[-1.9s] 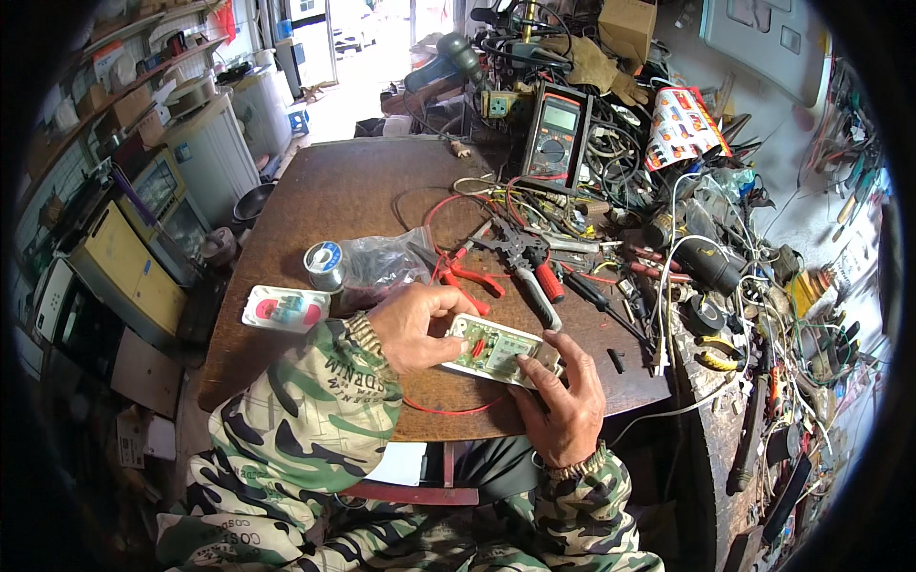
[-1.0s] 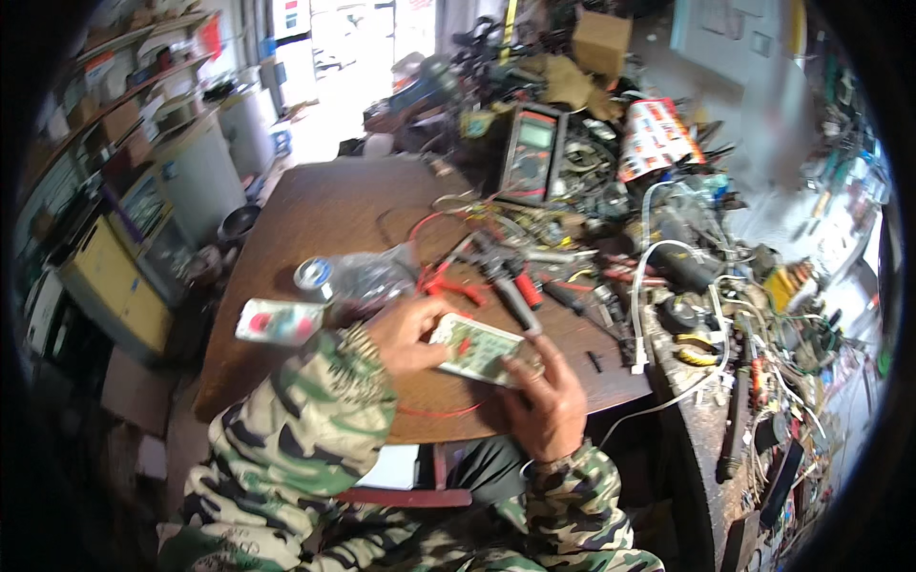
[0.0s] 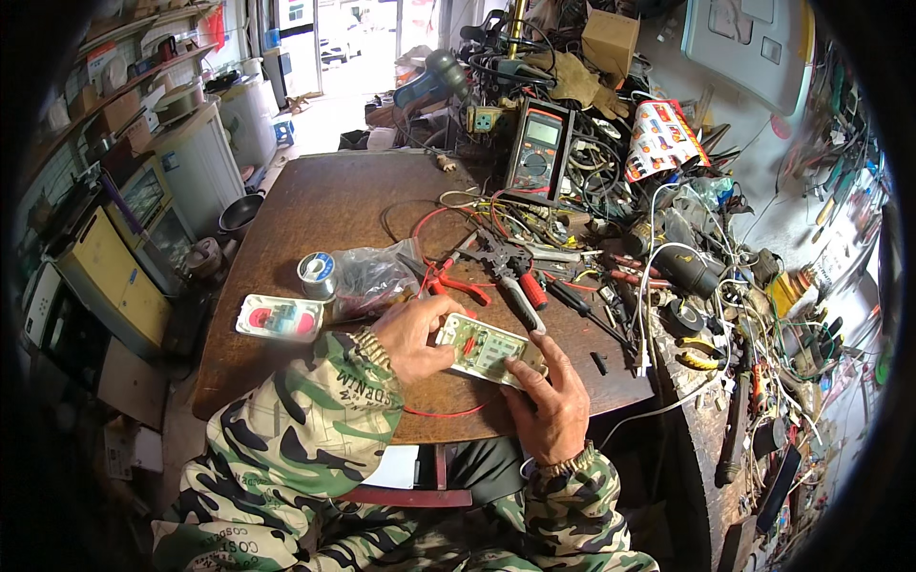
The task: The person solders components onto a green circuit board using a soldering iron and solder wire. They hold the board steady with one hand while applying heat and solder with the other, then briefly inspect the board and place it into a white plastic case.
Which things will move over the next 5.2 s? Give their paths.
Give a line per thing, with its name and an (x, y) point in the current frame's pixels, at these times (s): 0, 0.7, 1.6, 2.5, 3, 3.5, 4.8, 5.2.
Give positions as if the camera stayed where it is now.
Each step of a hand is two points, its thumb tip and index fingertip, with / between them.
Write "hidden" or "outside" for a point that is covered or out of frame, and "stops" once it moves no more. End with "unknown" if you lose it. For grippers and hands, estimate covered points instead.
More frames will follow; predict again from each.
left hand: (450, 353)/(467, 320) (439, 366)/(472, 314) (448, 352)/(464, 318) (451, 330)/(470, 310) (454, 321)/(466, 303) (450, 310)/(460, 294) (455, 313)/(463, 293) (458, 314)/(466, 294)

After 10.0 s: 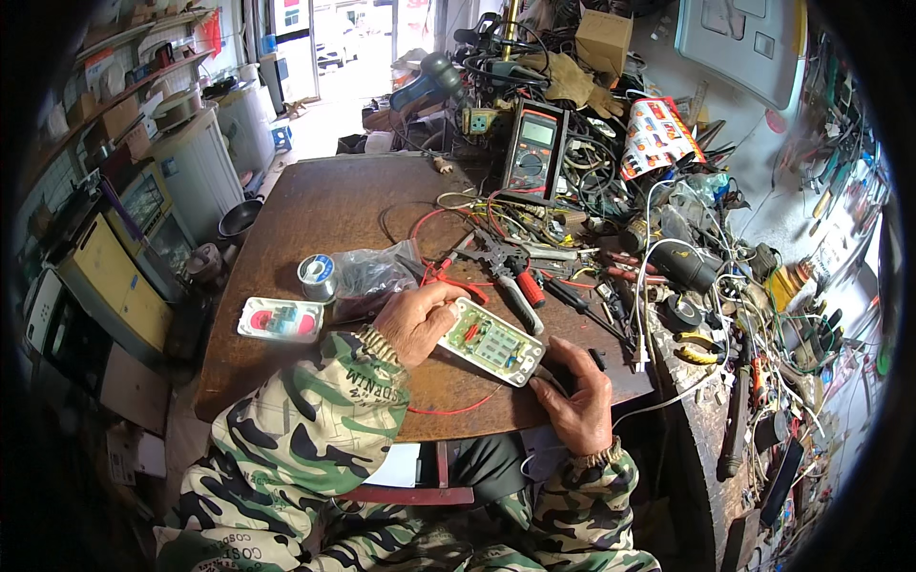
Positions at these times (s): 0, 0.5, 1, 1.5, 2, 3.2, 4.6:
left hand: (456, 308)/(464, 299) (462, 317)/(466, 301) (470, 333)/(465, 309) (465, 310)/(464, 307) (461, 303)/(463, 306) (461, 303)/(465, 305) unknown

